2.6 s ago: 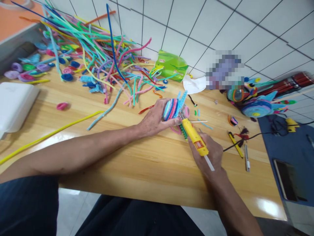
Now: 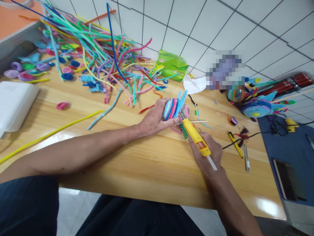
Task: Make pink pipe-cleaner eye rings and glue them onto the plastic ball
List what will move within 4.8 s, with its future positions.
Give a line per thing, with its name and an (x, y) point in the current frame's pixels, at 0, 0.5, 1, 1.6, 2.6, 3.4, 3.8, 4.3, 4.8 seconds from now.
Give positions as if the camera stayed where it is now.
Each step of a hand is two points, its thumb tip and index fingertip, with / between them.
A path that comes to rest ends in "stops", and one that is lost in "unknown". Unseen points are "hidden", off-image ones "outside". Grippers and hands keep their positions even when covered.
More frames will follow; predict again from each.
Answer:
yellow hot glue gun: (196, 136) (201, 139) (229, 115) (227, 118) stops
small metal scissors: hidden hidden (206, 138) (205, 137) (189, 116) (186, 117) (198, 112) (198, 117) (194, 123)
right hand: (189, 137)/(192, 136) (193, 139)/(196, 139) (221, 115)/(221, 118) (207, 134)/(208, 134) (184, 115)/(183, 111) (179, 117)/(178, 114) (194, 113)/(193, 109) (185, 118)/(189, 111) (183, 120)/(185, 118)

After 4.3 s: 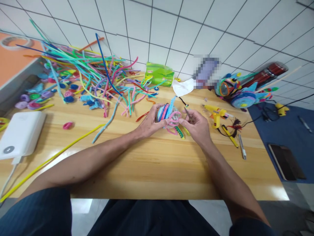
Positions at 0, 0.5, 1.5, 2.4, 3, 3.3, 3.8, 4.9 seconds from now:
small metal scissors: (189, 116) (188, 122) (185, 124) (185, 126) hidden hidden hidden (202, 134)
right hand: (178, 119)/(180, 112) (176, 121)/(178, 119) (174, 122)/(178, 115) (174, 122)/(176, 119) (185, 116)/(181, 112) (195, 119)/(192, 120) (178, 124)/(176, 117) (171, 124)/(170, 116)

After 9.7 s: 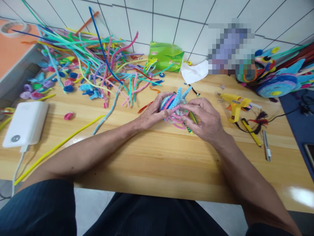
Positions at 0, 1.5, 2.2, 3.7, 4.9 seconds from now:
left hand: (171, 114)/(173, 95) (171, 113)/(176, 93) (170, 112)/(176, 91) (165, 108)/(169, 107) (168, 112)/(167, 111)

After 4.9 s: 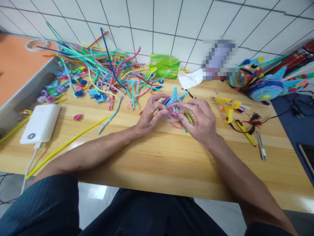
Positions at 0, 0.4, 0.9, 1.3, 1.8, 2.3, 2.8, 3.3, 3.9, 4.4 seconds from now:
plastic ball wrapped in colourful pipe cleaners with blue fins: (174, 108) (172, 106) (168, 98) (168, 100) (168, 98) (171, 105) (170, 107) stops
left hand: (166, 112)/(165, 112) (172, 121)/(172, 119) (175, 126)/(173, 125) (167, 116)/(169, 118) (166, 101)/(162, 87) (160, 100)/(161, 100) (162, 103)/(163, 103) (163, 103)/(164, 103) (161, 101)/(166, 99) (162, 102)/(165, 99)
right hand: (179, 115)/(176, 106) (176, 122)/(173, 120) (179, 123)/(177, 129) (187, 121)/(185, 127) (181, 107)/(186, 98) (174, 117)/(180, 102) (179, 112)/(177, 107) (179, 110)/(175, 108) stops

